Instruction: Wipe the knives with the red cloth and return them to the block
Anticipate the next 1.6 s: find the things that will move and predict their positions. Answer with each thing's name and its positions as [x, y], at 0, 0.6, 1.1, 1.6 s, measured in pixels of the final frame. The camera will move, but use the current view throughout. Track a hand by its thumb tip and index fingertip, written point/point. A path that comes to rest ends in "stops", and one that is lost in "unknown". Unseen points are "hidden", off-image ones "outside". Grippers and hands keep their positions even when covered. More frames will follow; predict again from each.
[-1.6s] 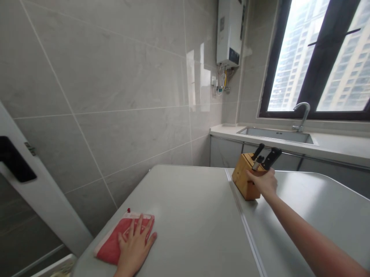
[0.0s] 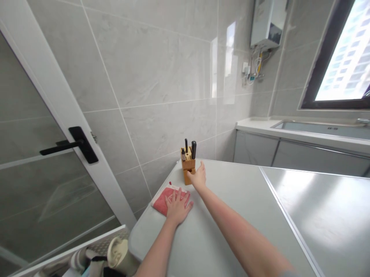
left hand: [192, 203]/[189, 192] [128, 262]/[120, 260] unknown
right hand: [189, 172]/[201, 162] [217, 261]/[213, 259] unknown

